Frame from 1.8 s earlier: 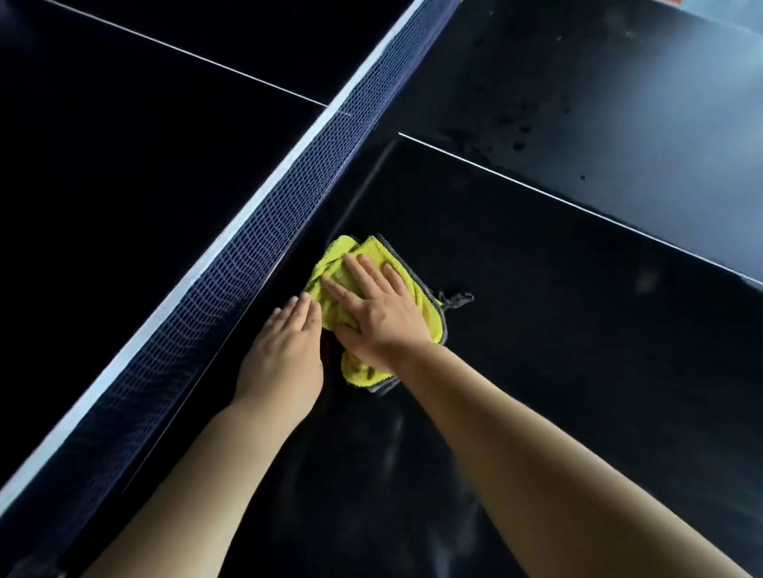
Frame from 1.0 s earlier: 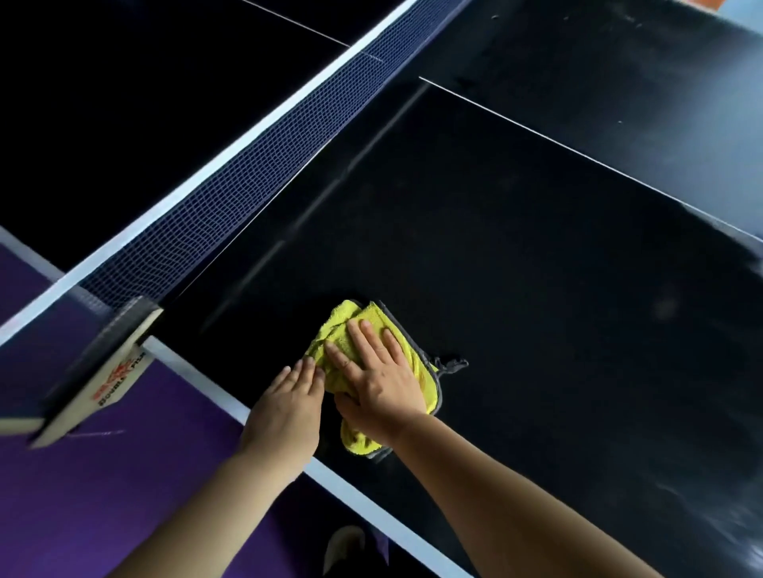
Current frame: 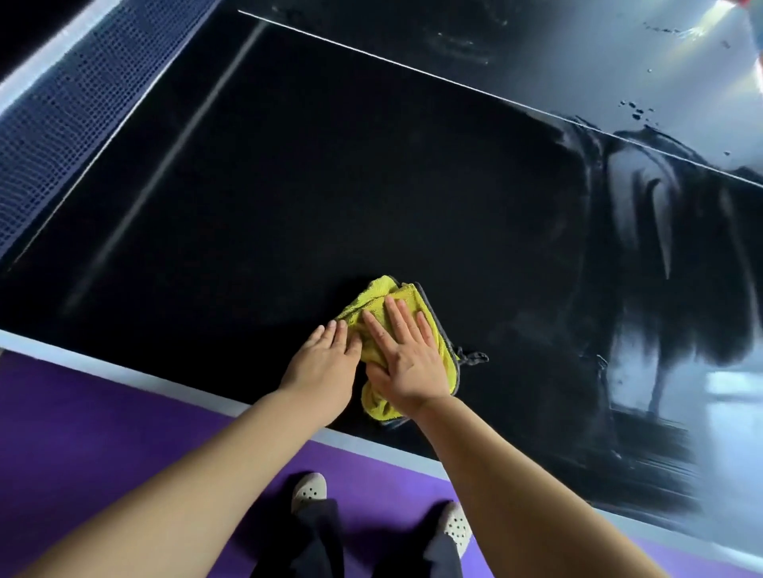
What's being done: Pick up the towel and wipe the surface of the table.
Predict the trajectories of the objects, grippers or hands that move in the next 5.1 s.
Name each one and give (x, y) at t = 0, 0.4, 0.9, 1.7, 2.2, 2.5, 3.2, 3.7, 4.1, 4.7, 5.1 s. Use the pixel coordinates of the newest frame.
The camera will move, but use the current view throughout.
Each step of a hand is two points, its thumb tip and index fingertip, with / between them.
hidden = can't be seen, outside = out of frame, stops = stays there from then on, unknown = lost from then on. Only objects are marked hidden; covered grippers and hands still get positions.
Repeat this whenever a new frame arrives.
yellow towel with gray trim: (398, 349) (575, 381) (664, 455) (383, 421) (460, 467) (605, 498) outside outside (683, 464) outside outside
left hand: (350, 354)/(362, 317) (536, 380)/(544, 345) (634, 444)/(633, 406) (325, 450)/(335, 400) (390, 504)/(414, 440) (547, 515)/(565, 460) outside (755, 528)/outside (672, 479)/(671, 432) (759, 440)/outside outside
right hand: (369, 361)/(366, 308) (544, 384)/(546, 335) (642, 455)/(641, 403) (338, 441)/(340, 384) (427, 488)/(414, 432) (581, 525)/(559, 457) outside outside (652, 468)/(653, 417) outside/(754, 398) outside

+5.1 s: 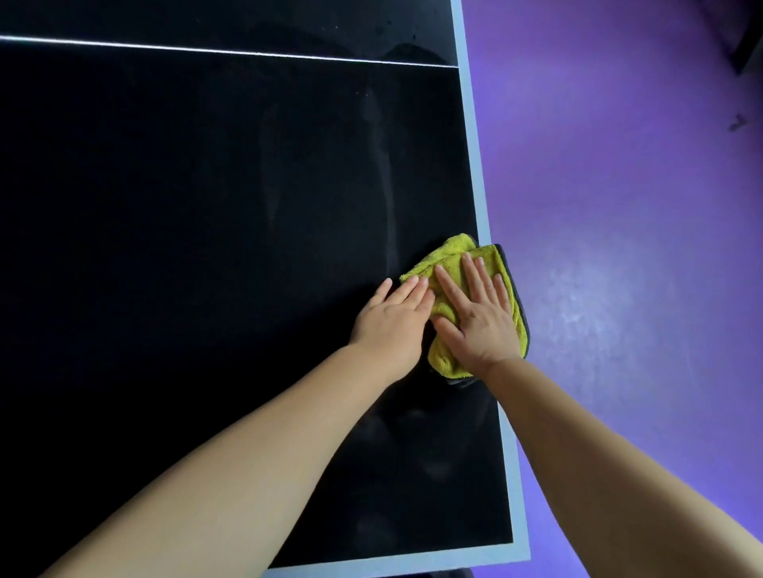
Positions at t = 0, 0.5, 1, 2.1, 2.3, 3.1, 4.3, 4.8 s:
yellow towel with gray trim: (467, 307) (376, 262) (223, 341) (444, 144) (403, 166) (190, 205) (343, 90) (170, 69)
left hand: (415, 316)/(433, 276) (307, 274)/(327, 236) (146, 391)/(153, 338) (400, 145)/(407, 116) (356, 166)/(362, 134) (132, 235)/(125, 198) (297, 76)/(305, 54) (95, 90)/(105, 51)
right hand: (437, 311)/(440, 262) (338, 272)/(339, 224) (186, 375)/(162, 322) (415, 146)/(416, 107) (371, 170)/(370, 126) (154, 227)/(122, 187) (316, 90)/(317, 47) (131, 78)/(112, 39)

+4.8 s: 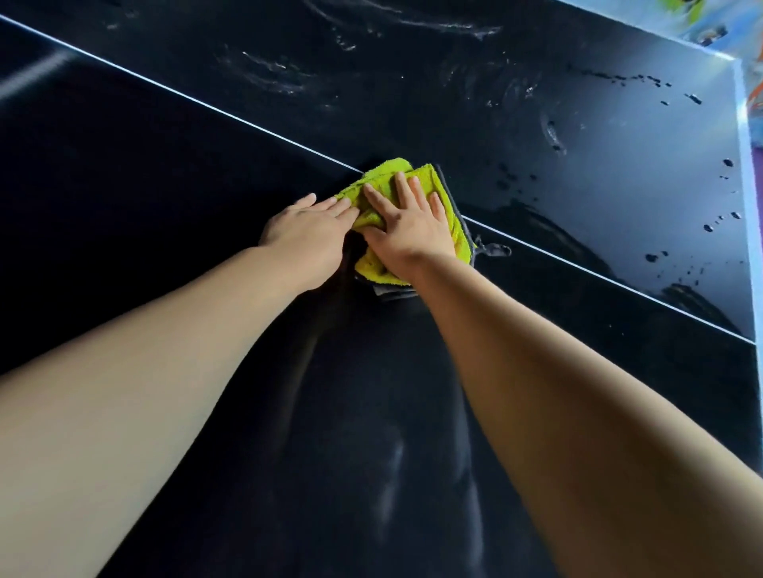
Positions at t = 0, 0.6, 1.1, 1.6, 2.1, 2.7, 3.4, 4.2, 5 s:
yellow towel with gray trim: (408, 225) (423, 333) outside outside (748, 465) (751, 275) (734, 138) (696, 40) (664, 32)
left hand: (327, 226)/(358, 191) (356, 365)/(363, 309) outside outside (724, 526)/(689, 450) (713, 292)/(701, 250) (717, 140)/(706, 118) (677, 48)/(663, 34) (697, 40)/(663, 31)
right hand: (366, 222)/(368, 181) (379, 346)/(368, 286) outside outside (721, 507)/(679, 432) (716, 292)/(700, 239) (711, 152)/(695, 114) (680, 54)/(662, 27) (689, 41)/(646, 43)

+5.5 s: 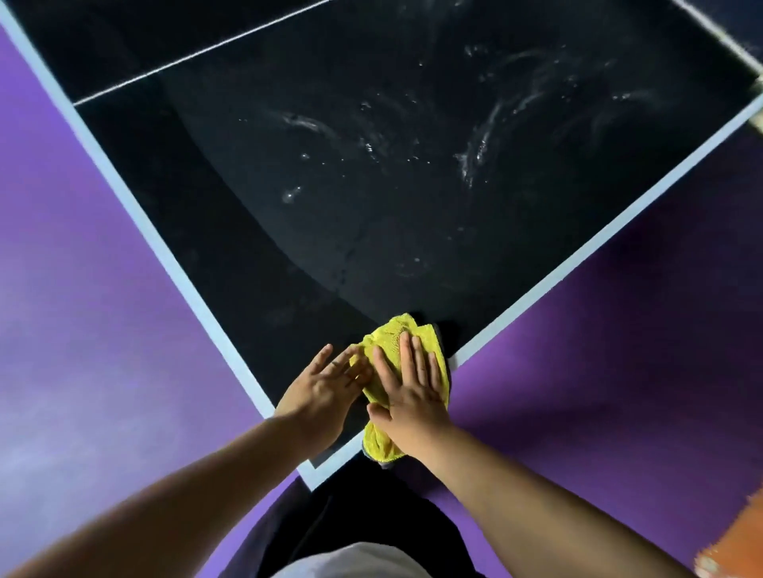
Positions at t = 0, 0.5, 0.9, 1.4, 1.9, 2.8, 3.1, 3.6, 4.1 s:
yellow towel with gray trim: (401, 384) (352, 365) (328, 383) (372, 412) (366, 329) (187, 78) (218, 52) (304, 124) (409, 266)
left hand: (352, 389)/(379, 356) (306, 454)/(320, 403) (342, 472)/(318, 439) (401, 496)/(369, 463) (389, 384)/(364, 376) (328, 210)/(273, 184) (321, 201)/(261, 161) (321, 192)/(283, 150) (418, 329)/(392, 310)
right hand: (369, 411)/(380, 346) (342, 399)/(296, 365) (334, 416)/(278, 418) (387, 435)/(336, 460) (375, 356)/(326, 360) (177, 100)/(139, 77) (210, 71)/(173, 45) (300, 149)/(259, 127) (413, 299)/(371, 293)

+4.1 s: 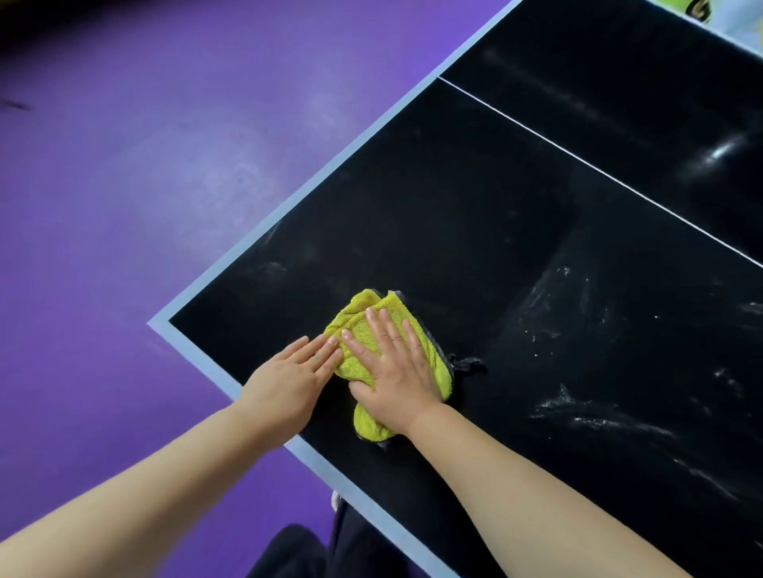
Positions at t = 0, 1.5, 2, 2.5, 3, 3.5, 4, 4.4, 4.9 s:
yellow towel with gray trim: (390, 361) (402, 356) (241, 281) (254, 366) (415, 478) (481, 535) (493, 412) (551, 268) (621, 206)
left hand: (313, 387)/(333, 355) (332, 381)/(343, 355) (143, 341)/(155, 316) (182, 403)/(192, 373) (378, 510)/(380, 447) outside/(431, 556) (452, 446)/(457, 395) (520, 278)/(520, 246) (591, 207)/(596, 184)
right hand: (353, 377)/(344, 325) (361, 385)/(381, 310) (207, 296)/(198, 245) (218, 395)/(199, 368) (388, 520)/(357, 464) (438, 572)/(421, 507) (457, 436)/(438, 387) (521, 277)/(512, 241) (598, 204)/(610, 167)

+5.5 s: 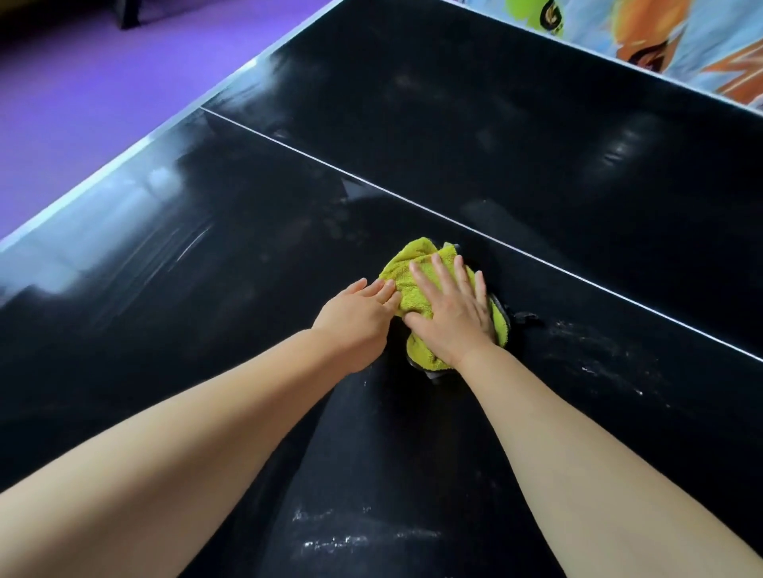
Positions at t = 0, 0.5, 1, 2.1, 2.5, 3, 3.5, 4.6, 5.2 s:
yellow towel with gray trim: (442, 304) (301, 539) outside (468, 388) (525, 282) (588, 307) (569, 500) outside outside
left hand: (382, 317)/(401, 280) outside/(234, 526) outside (427, 421)/(433, 369) (486, 297)/(492, 266) (539, 318)/(555, 289) (496, 527)/(521, 472) outside outside
right hand: (406, 309)/(413, 257) (242, 564)/(249, 474) outside (437, 398)/(426, 343) (501, 288)/(493, 245) (563, 312)/(562, 265) (524, 507)/(528, 435) outside outside/(559, 574)

